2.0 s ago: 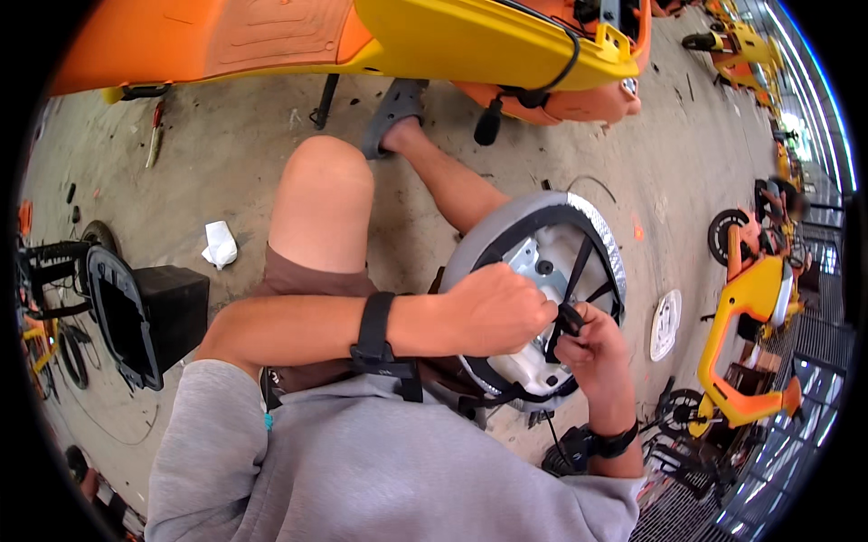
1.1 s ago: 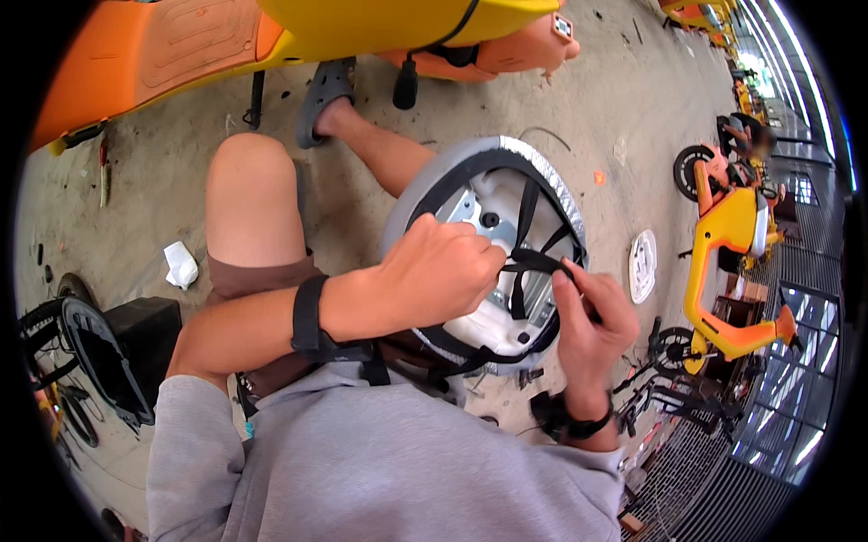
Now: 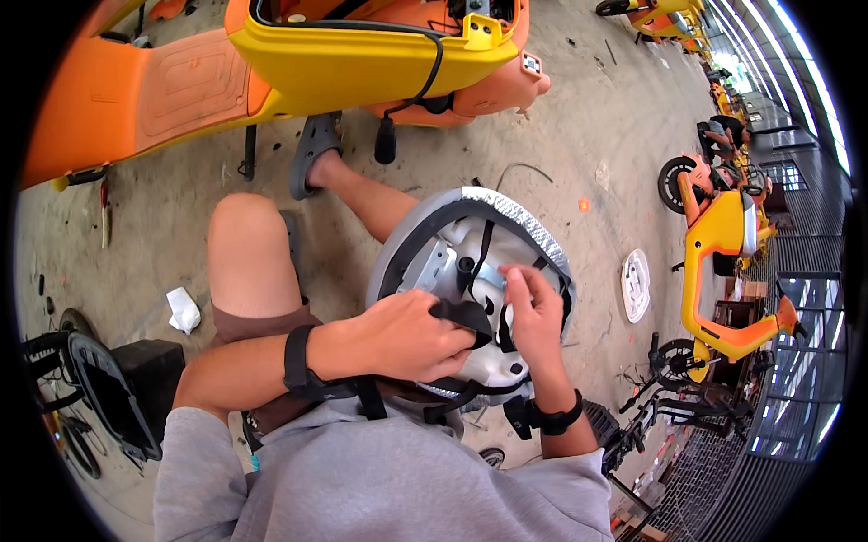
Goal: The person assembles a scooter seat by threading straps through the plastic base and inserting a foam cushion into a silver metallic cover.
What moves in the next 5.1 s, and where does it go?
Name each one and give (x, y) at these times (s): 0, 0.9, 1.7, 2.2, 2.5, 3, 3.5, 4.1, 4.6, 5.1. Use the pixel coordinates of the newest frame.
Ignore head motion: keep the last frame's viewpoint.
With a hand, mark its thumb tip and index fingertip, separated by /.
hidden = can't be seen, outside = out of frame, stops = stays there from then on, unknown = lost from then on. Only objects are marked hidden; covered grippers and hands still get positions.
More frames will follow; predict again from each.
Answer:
grey scooter seat with white base: (472, 295) (481, 296) (507, 280) (474, 278) (494, 266) (474, 246) (410, 183) (373, 268) (368, 264) (358, 227)
silver seat cover with black straps: (472, 285) (481, 296) (509, 281) (473, 281) (490, 276) (479, 277) (414, 192) (373, 272) (368, 267) (358, 229)
left hand: (456, 350)/(445, 343) (395, 365)/(415, 353) (412, 342)/(445, 332) (374, 327)/(401, 322) (365, 310)/(383, 281) (446, 299)/(486, 252) (436, 234)/(438, 185) (387, 274)/(372, 236) (371, 269)/(365, 234) (364, 246)/(338, 186)
right hand: (510, 274)/(500, 275) (553, 381)/(549, 377) (573, 366)/(588, 346) (505, 395)/(523, 362) (527, 377)/(563, 367) (542, 288)/(564, 298) (466, 214)/(475, 221) (377, 236)/(387, 227) (389, 260)/(389, 214) (379, 209)/(389, 192)

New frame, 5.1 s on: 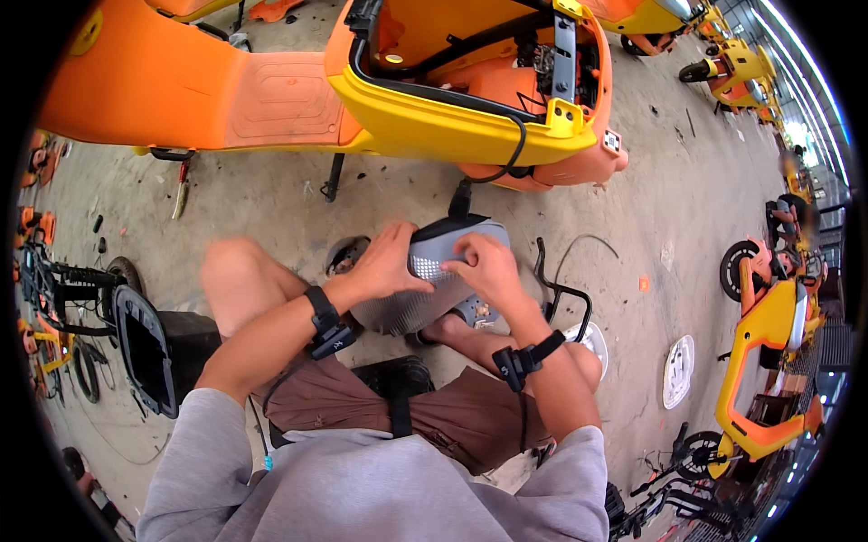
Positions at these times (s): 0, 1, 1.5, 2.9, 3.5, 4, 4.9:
grey scooter seat with white base: (427, 275) (415, 276) (396, 263) (418, 308) (563, 344) (508, 284) (458, 356)
silver seat cover with black straps: (427, 278) (415, 279) (393, 269) (418, 310) (563, 344) (511, 283) (447, 394)
left hand: (430, 293)/(417, 233) (431, 287)/(411, 226) (392, 244)/(368, 193) (400, 327)/(405, 290) (405, 207)/(449, 220) (373, 220)/(417, 230) (284, 269)/(334, 298)
right hand: (451, 264)/(463, 250) (415, 222)/(433, 232) (375, 208)/(384, 193) (440, 285)/(454, 257) (761, 340)/(722, 320) (671, 304)/(644, 288) (700, 425)/(664, 414)

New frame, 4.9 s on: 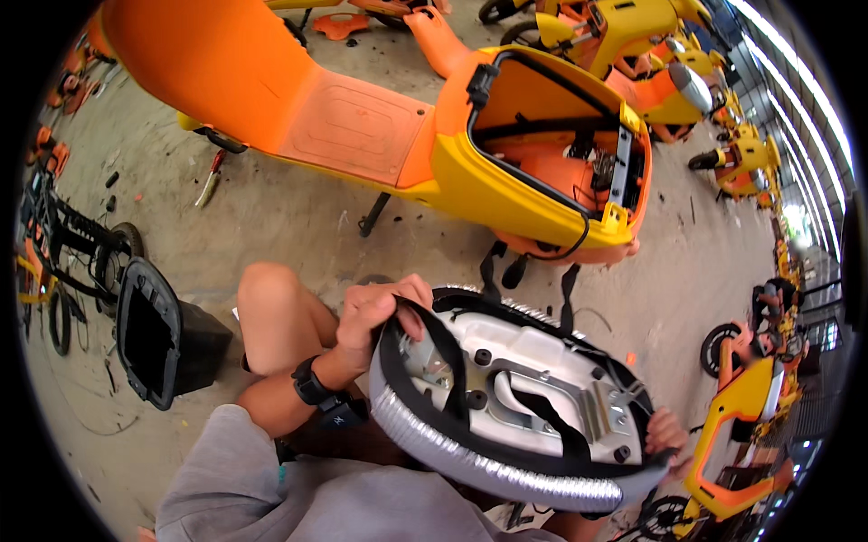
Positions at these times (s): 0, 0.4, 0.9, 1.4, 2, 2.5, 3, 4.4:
grey scooter seat with white base: (518, 396) (515, 409) (503, 377) (472, 347) (452, 345) (441, 367) (455, 360) (454, 346)
silver seat cover with black straps: (505, 427) (510, 417) (494, 393) (471, 349) (450, 347) (440, 371) (455, 363) (453, 351)
left hand: (388, 300)/(417, 334) (374, 282)/(398, 301) (437, 295)/(444, 250) (441, 353)/(444, 324) (433, 349)/(439, 322) (456, 361)/(448, 343) (462, 360)/(465, 332) (446, 367)/(443, 313)
right hand: (688, 463)/(658, 455) (682, 507)/(652, 490) (590, 373)/(584, 399) (463, 300)/(469, 313) (497, 308)/(498, 319) (463, 324)/(473, 335) (465, 343)/(470, 329) (469, 317)/(485, 310)

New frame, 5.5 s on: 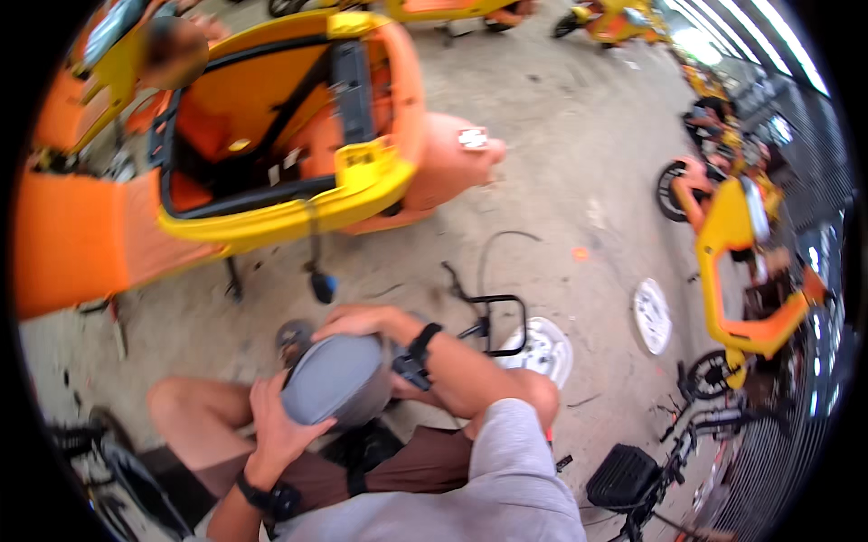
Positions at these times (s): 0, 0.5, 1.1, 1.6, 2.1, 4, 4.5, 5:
grey scooter seat with white base: (336, 379) (334, 375) (326, 364) (326, 374) (327, 388) (310, 401) (338, 394) (335, 371)
silver seat cover with black straps: (336, 379) (334, 378) (330, 373) (331, 383) (331, 397) (318, 425) (335, 416) (340, 403)
left hand: (327, 428)/(284, 374) (351, 399)/(311, 327) (348, 367)/(307, 325) (352, 369)/(311, 325) (355, 391)/(321, 346) (336, 434)/(332, 436) (378, 429)/(372, 430) (359, 404)/(356, 400)
right hand: (312, 340)/(327, 345) (318, 320)/(332, 321) (348, 283)/(358, 300) (363, 311)/(373, 328) (370, 334)/(385, 350) (305, 395)/(307, 373) (321, 380)/(346, 362) (321, 337)/(356, 330)

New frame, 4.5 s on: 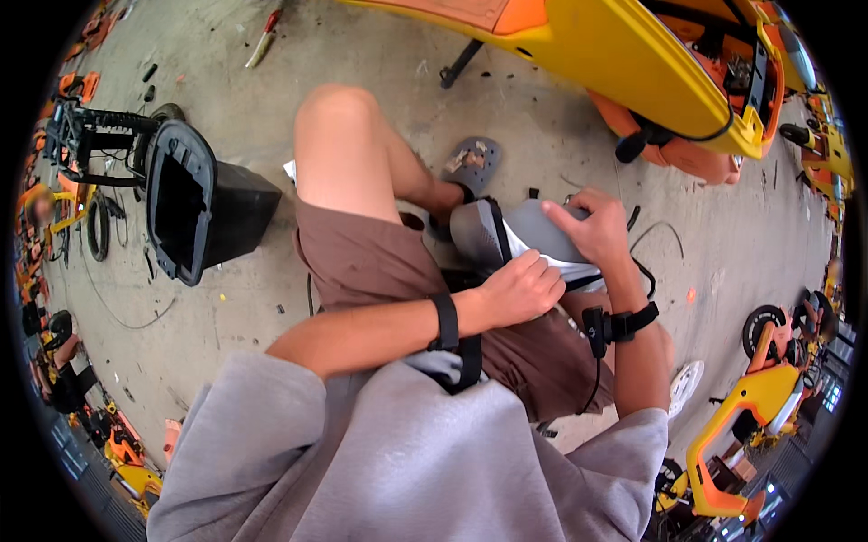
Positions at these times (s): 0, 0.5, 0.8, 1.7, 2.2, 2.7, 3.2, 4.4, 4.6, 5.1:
grey scooter seat with white base: (536, 237) (542, 215) (550, 237) (559, 182) (550, 178) (536, 160) (494, 195) (543, 185) (554, 206) (595, 230)
silver seat cover with black straps: (509, 253) (516, 245) (532, 274) (529, 198) (518, 194) (520, 228) (468, 250) (464, 221) (473, 224) (466, 248)
left hand: (540, 294)/(536, 292) (532, 259)/(535, 254) (518, 260)/(535, 256) (551, 272)/(566, 248) (547, 262)/(545, 237) (534, 224)/(517, 210) (550, 251)/(541, 235) (556, 136)/(527, 122) (542, 201)/(543, 154) (592, 242)/(584, 183)
right hand: (539, 213)/(564, 217) (564, 180)/(584, 199) (593, 247)/(594, 248) (583, 157)/(580, 191) (573, 136)/(572, 169) (576, 137)/(555, 158) (497, 242)/(484, 249) (534, 248)/(522, 251) (530, 235)/(519, 246) (464, 285)/(479, 272)

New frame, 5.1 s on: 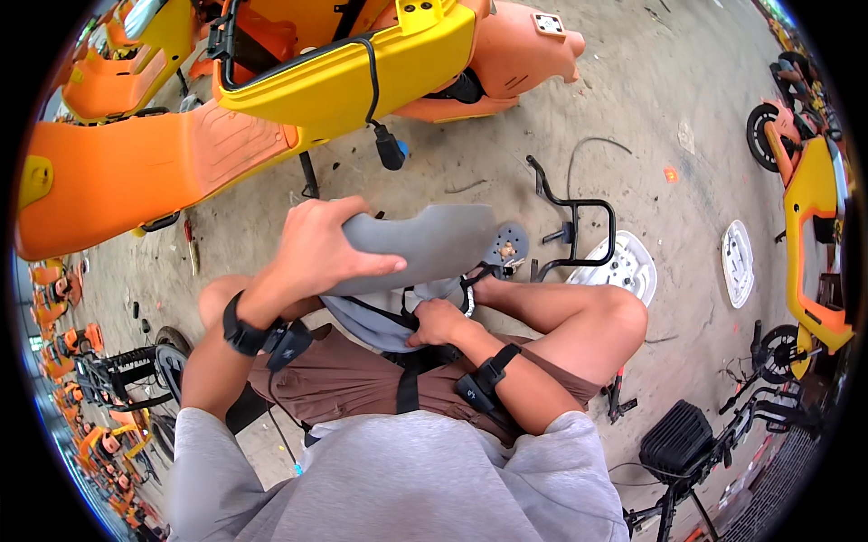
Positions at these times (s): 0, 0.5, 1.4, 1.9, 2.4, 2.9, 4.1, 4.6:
grey scooter seat with white base: (400, 249) (294, 271) (348, 262) (338, 259) (355, 238) (325, 238) (360, 276) (387, 277)
silver seat cover with black straps: (393, 314) (418, 286) (736, 184) (756, 178) (535, 217) (474, 195) (535, 203) (532, 197)
left hand: (397, 264)/(361, 223) (189, 382)/(141, 322) (313, 284)/(288, 261) (365, 249)/(333, 220) (418, 235)/(398, 211) (361, 219)/(334, 210) (395, 318)/(412, 272) (427, 314)/(460, 268)
right hand: (409, 344)/(422, 323) (433, 280)/(444, 271) (798, 269)/(798, 253) (800, 253)/(795, 244) (718, 274)/(714, 243) (641, 263)/(625, 228) (636, 268)/(626, 222) (638, 267)/(625, 232)

